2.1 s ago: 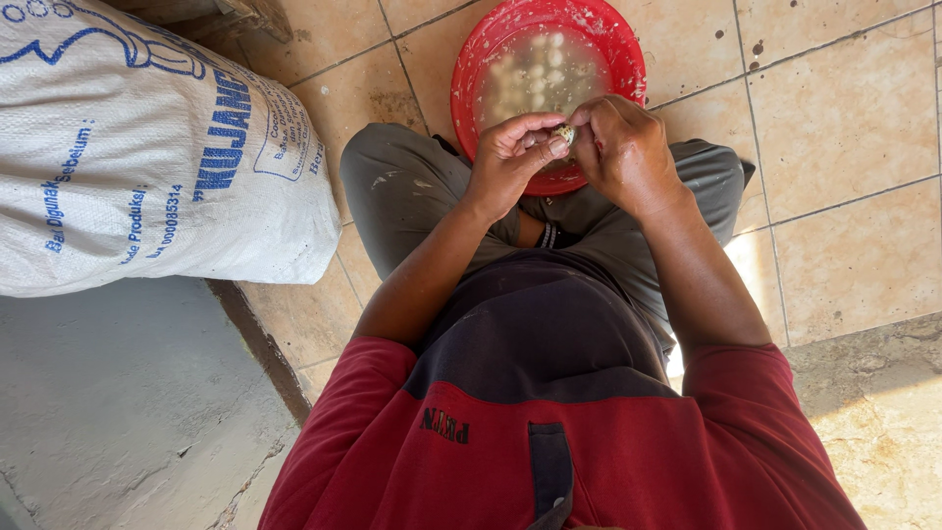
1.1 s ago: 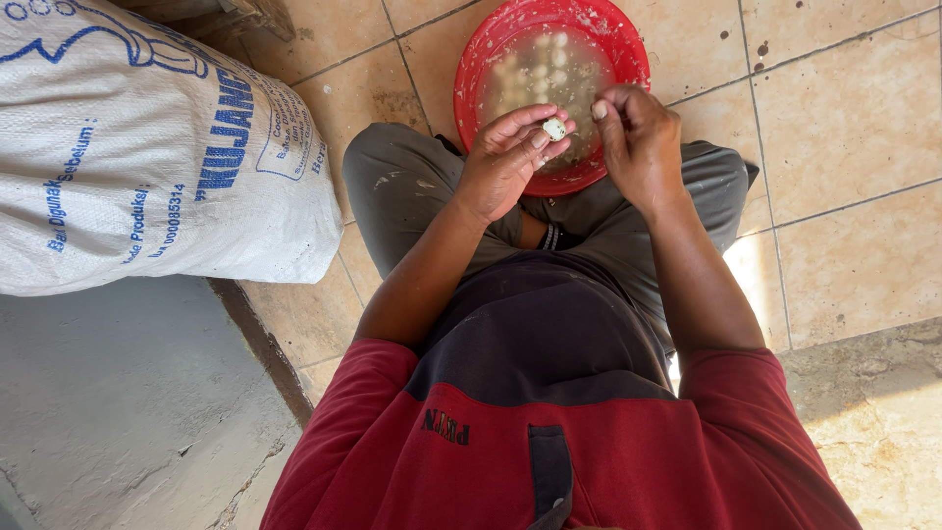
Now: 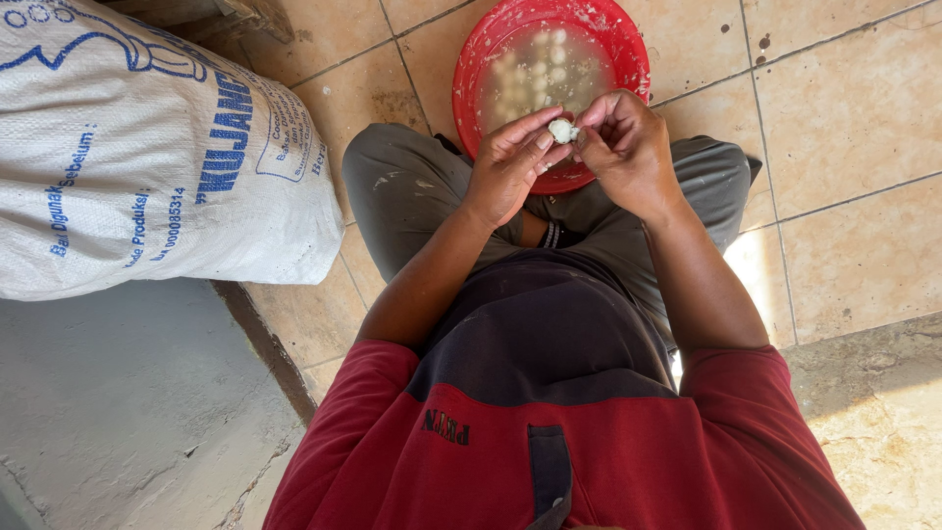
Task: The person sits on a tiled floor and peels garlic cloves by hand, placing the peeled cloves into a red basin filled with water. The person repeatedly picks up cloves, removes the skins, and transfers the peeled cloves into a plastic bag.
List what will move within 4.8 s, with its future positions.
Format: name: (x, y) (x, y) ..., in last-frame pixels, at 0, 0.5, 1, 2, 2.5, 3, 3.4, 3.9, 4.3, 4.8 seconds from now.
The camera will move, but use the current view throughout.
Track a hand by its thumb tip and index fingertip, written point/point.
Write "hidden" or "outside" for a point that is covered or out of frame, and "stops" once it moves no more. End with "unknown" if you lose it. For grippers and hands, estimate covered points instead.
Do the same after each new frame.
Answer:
left hand: (545, 138)/(559, 109) (543, 145)/(560, 122) (560, 150)/(556, 121) (558, 148)/(566, 116) (570, 150)/(575, 119) (567, 143)/(564, 107) (567, 149)/(569, 110) (572, 156)/(570, 120) (574, 153)/(577, 115) (537, 131)/(556, 123)
right hand: (582, 129)/(587, 125) (608, 112)/(602, 105) (573, 138)/(577, 126) (577, 139)/(577, 129) (587, 132)/(586, 126) (581, 130)/(584, 120) (616, 118)/(611, 107) (582, 138)/(580, 128) (591, 124)/(588, 113) (618, 105)/(611, 99)

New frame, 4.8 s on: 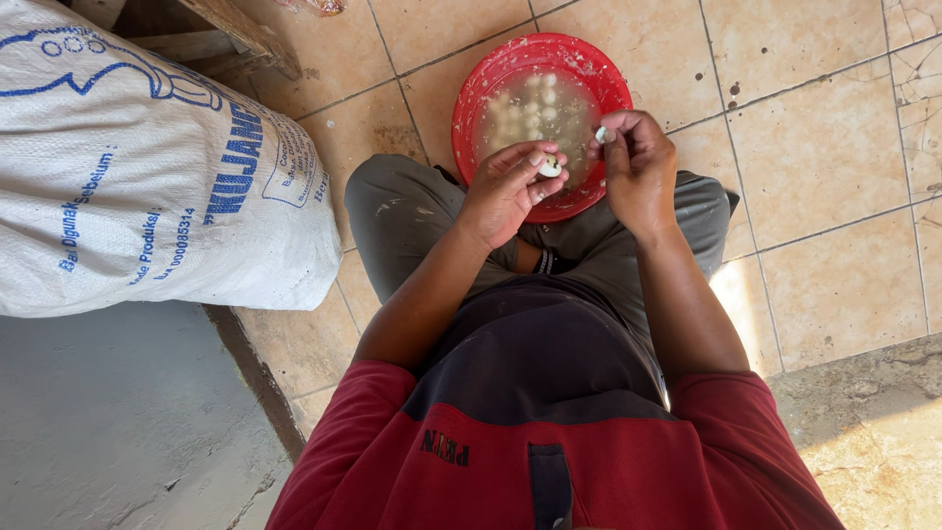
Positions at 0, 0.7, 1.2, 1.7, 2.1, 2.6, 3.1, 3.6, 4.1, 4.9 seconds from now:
left hand: (532, 157)/(550, 150) (541, 155)/(549, 150) (544, 160)/(553, 152) (532, 161)/(543, 150) (541, 164)/(549, 152) (537, 162)/(546, 151) (536, 163)/(549, 151) (544, 171)/(548, 158) (543, 168)/(551, 156) (562, 177)/(567, 138)
right hand: (607, 134)/(601, 128) (560, 163)/(560, 156) (569, 155)/(572, 150) (593, 140)/(580, 139) (566, 163)/(563, 155) (567, 162)/(562, 158) (576, 159)/(576, 155) (569, 167)/(564, 160) (570, 165)/(566, 161) (577, 164)/(577, 151)

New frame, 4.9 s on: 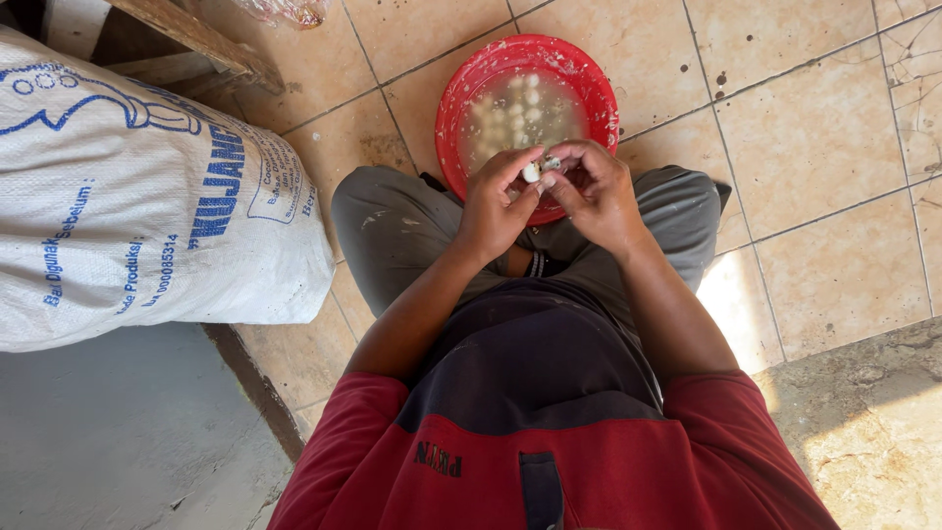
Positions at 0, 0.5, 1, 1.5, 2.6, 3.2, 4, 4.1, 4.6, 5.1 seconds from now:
small speckled quail egg: (531, 172) (542, 173) (530, 174) (489, 155) hidden hidden hidden hidden hidden hidden
small speckled quail egg: hidden hidden hidden hidden hidden hidden (497, 162) (499, 158) (493, 134) (490, 151)
left hand: (540, 186)/(541, 148) (545, 184)/(542, 151) (538, 180)/(540, 144) (491, 168)/(493, 130) (465, 157)/(474, 126) (479, 156)/(475, 125) (495, 169)/(496, 153) (495, 164)/(496, 147) (492, 146)/(492, 123) (484, 161)/(489, 138)
right hand: (552, 173)/(552, 160) (552, 171)/(552, 161) (582, 170)/(574, 164) (539, 175)/(539, 167) (516, 140)/(521, 125) (475, 202)/(477, 195) (527, 176)/(523, 151) (556, 176)/(551, 149) (508, 263)/(522, 216) (522, 211)/(517, 188)

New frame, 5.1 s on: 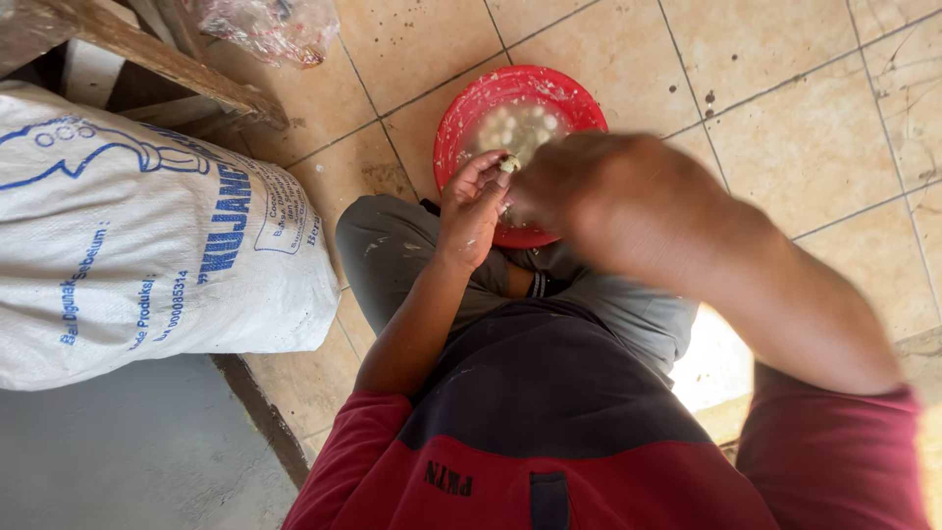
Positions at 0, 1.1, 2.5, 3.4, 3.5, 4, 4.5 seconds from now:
small speckled quail egg: (509, 165) (539, 186) (533, 180) (535, 181) (536, 187) (540, 184) (528, 174)
left hand: (504, 174)/(507, 152) (532, 196)/(537, 173) (532, 192)/(532, 163) (531, 190)/(536, 164) (531, 190)/(537, 165) (529, 192)/(539, 168) (519, 184)/(521, 159)
right hand: (546, 213)/(541, 192) (554, 186)/(554, 180) (544, 187)/(547, 179) (548, 190)/(548, 177) (548, 185)/(546, 176) (555, 172)/(556, 162) (549, 178)/(548, 168)

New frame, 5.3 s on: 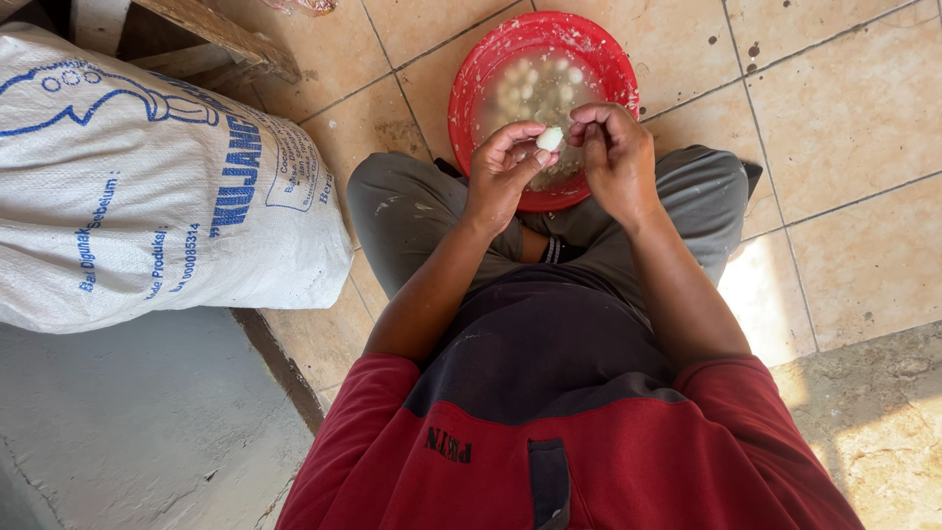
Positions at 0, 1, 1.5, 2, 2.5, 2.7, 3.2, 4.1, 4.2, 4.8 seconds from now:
small speckled quail egg: (549, 138) (551, 148) (554, 152) (546, 146) (547, 154) (551, 157) (535, 148) (538, 151) (540, 152) (543, 158)
left hand: (545, 154)/(545, 130) (543, 156)/(554, 131) (547, 163)/(555, 138) (542, 150)/(546, 127) (551, 162)/(547, 143) (553, 166)/(550, 142) (531, 151)/(538, 129) (534, 148)/(526, 139) (536, 151)/(528, 140) (545, 163)/(545, 137)
right hand: (583, 123)/(573, 118) (578, 137)/(572, 129) (570, 140)/(567, 135) (578, 140)/(569, 141) (558, 150)/(555, 143) (566, 145)/(563, 138) (582, 133)/(574, 129) (550, 154)/(550, 147) (553, 149)/(555, 144) (559, 157)/(554, 145)

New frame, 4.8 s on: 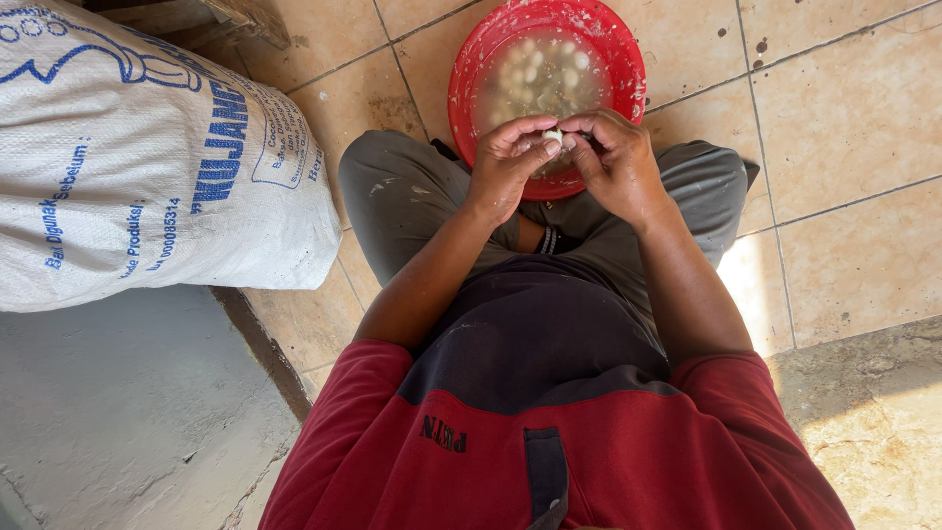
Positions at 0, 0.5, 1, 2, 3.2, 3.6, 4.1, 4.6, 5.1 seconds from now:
left hand: (553, 145)/(554, 117) (558, 152)/(560, 118) (559, 152)/(557, 105) (535, 124)/(542, 110) (505, 67)/(501, 66) (486, 48)/(496, 50) (487, 49)/(497, 55) (514, 79)/(509, 72) (551, 132)/(553, 105)
right hand: (570, 140)/(566, 126) (570, 140)/(569, 129) (575, 134)/(576, 124) (572, 134)/(569, 127) (559, 105)/(552, 100) (519, 131)/(512, 123) (531, 124)/(523, 115) (520, 113)/(521, 101) (570, 127)/(561, 115)

